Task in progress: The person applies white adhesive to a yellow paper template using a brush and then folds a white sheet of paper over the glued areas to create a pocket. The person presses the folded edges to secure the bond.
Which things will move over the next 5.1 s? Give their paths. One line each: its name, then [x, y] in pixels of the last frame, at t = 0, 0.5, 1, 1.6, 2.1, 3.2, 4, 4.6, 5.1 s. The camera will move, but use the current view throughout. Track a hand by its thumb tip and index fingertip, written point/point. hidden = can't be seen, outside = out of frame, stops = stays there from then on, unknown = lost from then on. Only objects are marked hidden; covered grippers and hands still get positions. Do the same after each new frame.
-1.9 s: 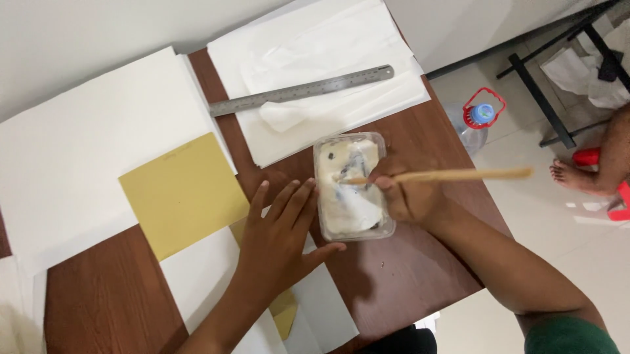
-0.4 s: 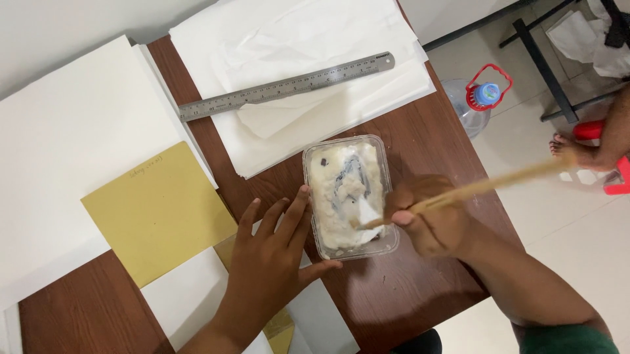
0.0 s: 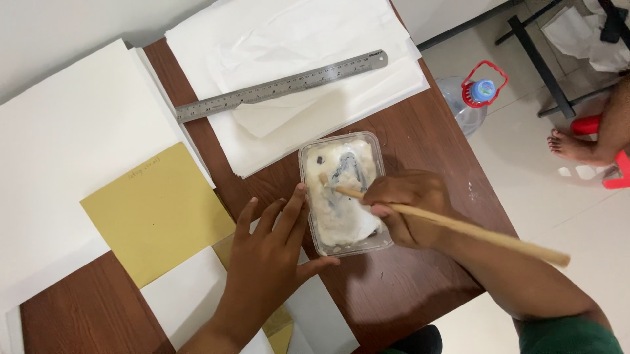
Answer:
wooden-handled glue brush: [443, 221] [446, 209] [451, 190] [507, 150] [426, 308] outside outside outside outside
left hand: [342, 260]/[305, 202] [341, 259]/[304, 203] [341, 259]/[304, 198] [326, 270]/[279, 193] outside/[216, 346] outside/[224, 334] outside/[219, 335] stops
right hand: [377, 208]/[365, 202] [383, 205]/[373, 203] [389, 199]/[382, 205] [472, 144]/[461, 146] [423, 320]/[402, 303] outside/[296, 349] outside outside outside

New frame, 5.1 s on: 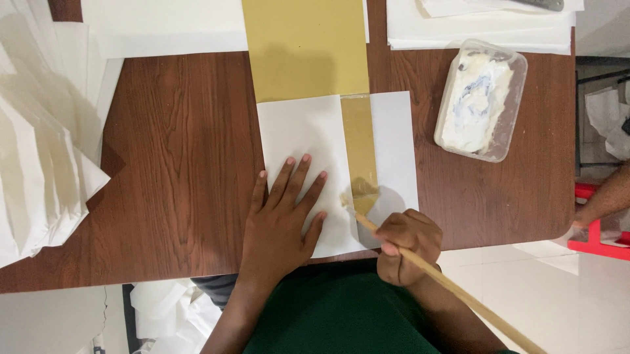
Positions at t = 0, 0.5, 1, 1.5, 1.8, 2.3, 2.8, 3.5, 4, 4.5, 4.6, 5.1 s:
wooden-handled glue brush: [443, 280] [446, 275] [444, 278] [447, 238] [468, 279] [466, 240] [479, 276] [452, 287] [514, 253] [526, 211] [533, 207] [546, 176]
left hand: [324, 210]/[325, 173] [324, 210]/[325, 172] [324, 211]/[325, 172] [330, 212]/[326, 171] [330, 212]/[326, 172] [328, 213]/[324, 172] [328, 214]/[323, 173] [329, 213]/[324, 172] [332, 226]/[328, 175] [401, 202]/[398, 187] [420, 186]/[417, 183] [468, 156]/[470, 153]
right hand: [389, 246]/[381, 236] [393, 243]/[382, 233] [405, 252]/[393, 241] [388, 240]/[381, 247] [424, 257]/[407, 249] [402, 254]/[403, 259] [414, 263]/[397, 255] [400, 256]/[388, 248] [468, 244]/[453, 242] [493, 203]/[479, 206] [501, 199]/[486, 202] [543, 174]/[525, 170]

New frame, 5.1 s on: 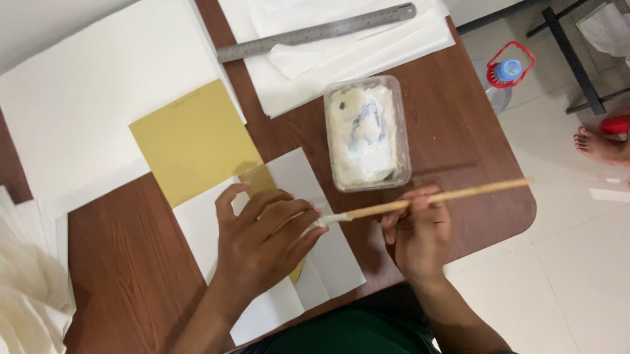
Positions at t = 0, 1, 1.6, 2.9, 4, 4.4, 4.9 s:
wooden-handled glue brush: [421, 202] [387, 143] [387, 135] [381, 132] stops
folded white paper sheet: [268, 246] [268, 246] [268, 246] [267, 252] [255, 255] [254, 255] [248, 258]
left hand: [325, 216]/[314, 219] [308, 142]/[305, 137] [304, 139]/[286, 118] [246, 261]/[229, 206] [250, 265]/[231, 203] stops
right hand: [425, 196]/[409, 195] [464, 138]/[471, 141] [466, 137]/[470, 143] [298, 236]/[319, 196] [250, 232]/[261, 237] [245, 233]/[256, 239] [231, 243]/[245, 242]

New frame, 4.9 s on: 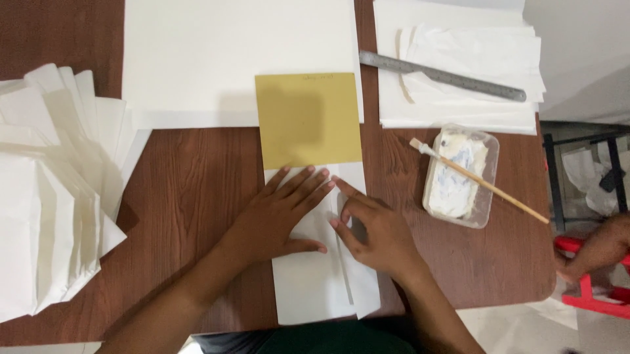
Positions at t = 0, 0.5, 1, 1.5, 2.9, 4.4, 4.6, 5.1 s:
left hand: [327, 252]/[332, 185] [331, 268]/[339, 189] [331, 269]/[339, 188] [330, 269]/[335, 189] [333, 329]/[341, 270] [300, 291]/[320, 256] [331, 304]/[329, 258] [326, 255]/[321, 247]
right hand: [335, 223]/[346, 227] [351, 334]/[369, 289] [353, 306]/[356, 305] [357, 309]/[354, 303] [386, 281]/[380, 268] [364, 280]/[363, 268] [362, 271]/[360, 263] [335, 248]/[343, 249]

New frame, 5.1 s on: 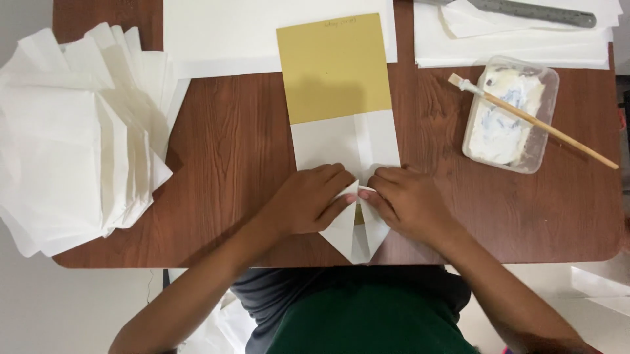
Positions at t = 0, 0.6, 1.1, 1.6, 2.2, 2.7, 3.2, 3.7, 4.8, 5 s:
left hand: [354, 195]/[349, 190] [350, 175]/[346, 174] [347, 166]/[346, 166] [344, 164]/[339, 169] [343, 185]/[329, 185] [329, 192]/[324, 194] [333, 196]/[334, 194] [332, 197]/[333, 200] [331, 204]/[334, 201] [330, 204]/[333, 203]
right hand: [363, 191]/[372, 195] [365, 173]/[368, 183] [361, 170]/[364, 170] [361, 165]/[367, 167] [378, 185]/[382, 182] [377, 187]/[380, 183] [374, 188]/[372, 189] [367, 192]/[375, 200] [367, 219]/[357, 214] [363, 219]/[357, 219]

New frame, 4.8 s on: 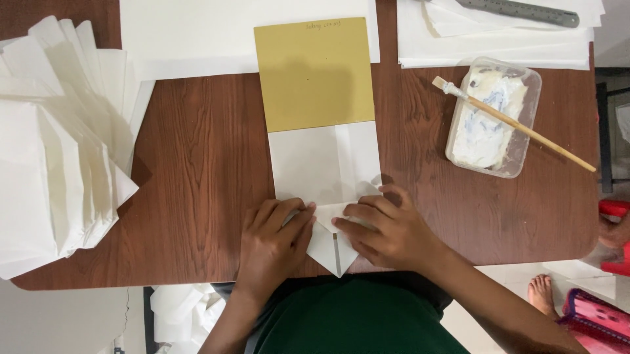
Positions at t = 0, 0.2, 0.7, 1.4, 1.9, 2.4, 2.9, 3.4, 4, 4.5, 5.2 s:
wooden-handled glue brush: [514, 123] [514, 123] [514, 123] [514, 123] [514, 123] [514, 123] [514, 123] [514, 123] [483, 131] outside [557, 221]
clear plastic glue tub: [493, 118] [493, 118] [493, 118] [493, 118] [493, 118] [493, 118] [493, 118] [493, 118] [487, 122] [453, 169] [448, 172]
folded white paper sheet: [328, 196] [328, 195] [328, 196] [330, 198] [332, 200] [331, 201] [329, 200] [328, 196] [328, 182] stops
left hand: [310, 215]/[313, 211] [310, 215]/[312, 213] [318, 219]/[311, 210] [316, 234]/[309, 211] [310, 238]/[304, 215] [300, 247]/[300, 237] [308, 228]/[318, 194] [338, 188]/[348, 173] [433, 192]/[461, 164] [437, 230]/[432, 214] [443, 225]/[428, 161]
right hand: [348, 228]/[337, 225] [344, 229]/[338, 229] [349, 248]/[337, 234] [346, 252]/[347, 219] [336, 278]/[328, 233] [354, 260]/[354, 249] [349, 233]/[345, 202] [587, 157]/[622, 132] [547, 170]/[532, 161] outside [553, 183]/[516, 174]

